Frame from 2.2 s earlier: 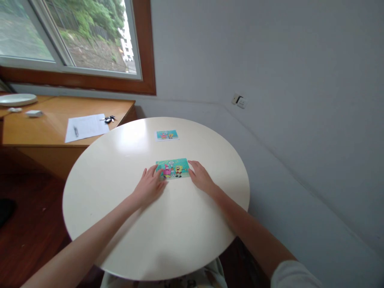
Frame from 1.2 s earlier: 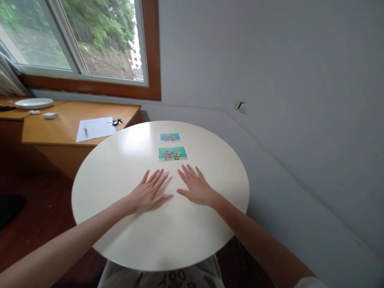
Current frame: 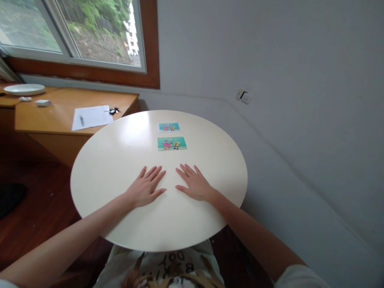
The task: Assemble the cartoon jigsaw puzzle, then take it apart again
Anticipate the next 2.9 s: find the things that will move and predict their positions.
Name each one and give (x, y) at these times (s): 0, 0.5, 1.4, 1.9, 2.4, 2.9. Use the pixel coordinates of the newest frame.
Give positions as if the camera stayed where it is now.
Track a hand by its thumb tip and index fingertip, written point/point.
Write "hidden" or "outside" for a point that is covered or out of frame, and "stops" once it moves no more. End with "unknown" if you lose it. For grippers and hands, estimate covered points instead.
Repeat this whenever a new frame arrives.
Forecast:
left hand: (165, 189)/(165, 172) (166, 190)/(166, 172) (149, 137)/(152, 139) (149, 134)/(155, 136) (146, 135)/(153, 136) (147, 136)/(160, 138)

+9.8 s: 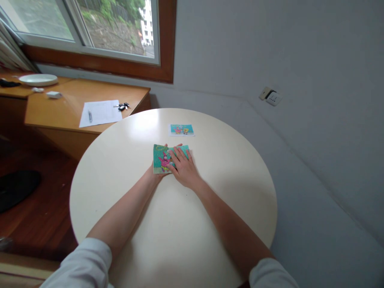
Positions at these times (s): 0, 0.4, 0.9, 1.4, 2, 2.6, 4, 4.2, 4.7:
cartoon jigsaw puzzle: (170, 159) (172, 159) (174, 159) (182, 152) (181, 153) (182, 154) (184, 164) (185, 165) (184, 169)
left hand: (168, 146)/(181, 144) (167, 146)/(182, 146) (170, 145)/(181, 144) (168, 140)/(181, 142) (170, 144)/(175, 145) (172, 145)/(170, 141) (175, 158)/(174, 153) (179, 159)/(180, 159) (184, 164)/(180, 166)
right hand: (167, 165)/(169, 151) (177, 159)/(177, 147) (182, 156)/(182, 151) (192, 149)/(193, 150) (189, 150)/(192, 155) (192, 149)/(192, 154) (195, 156)/(201, 166) (192, 157)/(197, 167) (185, 161)/(187, 168)

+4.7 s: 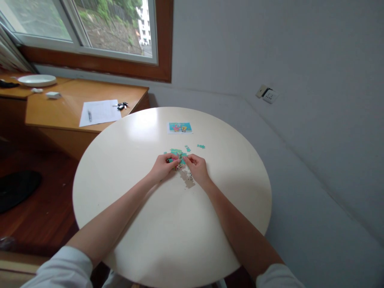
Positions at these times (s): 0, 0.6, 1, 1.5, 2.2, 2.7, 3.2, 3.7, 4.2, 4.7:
right hand: (183, 157)/(185, 164) (186, 155)/(187, 160) (185, 154)/(185, 163) (183, 157)/(185, 165) (185, 156)/(182, 159) (185, 157)/(187, 169) (180, 160)/(178, 156) (178, 161)/(179, 157) (183, 157)/(182, 155) (183, 157)/(184, 153)

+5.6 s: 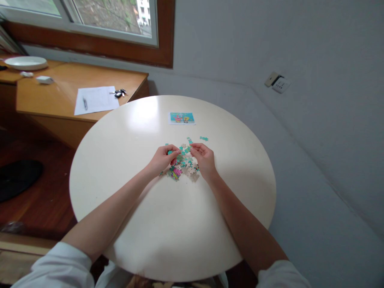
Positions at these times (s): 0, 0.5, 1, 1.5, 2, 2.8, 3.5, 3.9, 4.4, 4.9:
left hand: (183, 151)/(179, 156) (187, 154)/(182, 160) (182, 157)/(179, 160) (180, 153)/(175, 158) (181, 155)/(183, 157) (173, 178)/(170, 169) (173, 169)/(175, 161) (176, 171)/(174, 161) (181, 159)/(178, 157) (186, 157)/(176, 157)
right hand: (188, 148)/(190, 146) (185, 150)/(186, 148) (186, 150)/(185, 148) (188, 150)/(183, 150) (182, 151)/(182, 153) (181, 166)/(181, 166) (179, 160)/(179, 159) (177, 170)/(179, 162) (179, 157)/(182, 154) (183, 150)/(179, 151)

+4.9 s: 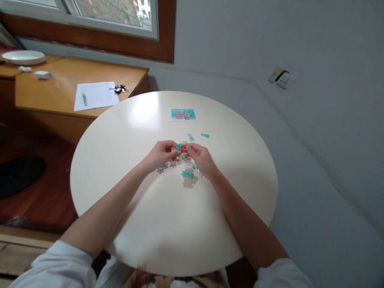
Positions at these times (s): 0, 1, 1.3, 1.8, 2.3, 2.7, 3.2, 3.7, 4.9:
left hand: (187, 154)/(177, 154) (184, 150)/(179, 153) (185, 151)/(182, 154) (175, 147)/(173, 153) (173, 161)/(173, 154) (170, 158)/(173, 158) (169, 151)/(172, 150) (172, 150)/(171, 151) (178, 157)/(168, 160)
right hand: (184, 147)/(180, 148) (181, 151)/(183, 152) (179, 152)/(182, 154) (187, 147)/(185, 152) (183, 158)/(181, 153) (188, 155)/(181, 153) (191, 148)/(187, 145) (189, 181)/(182, 172) (190, 183)/(184, 172)

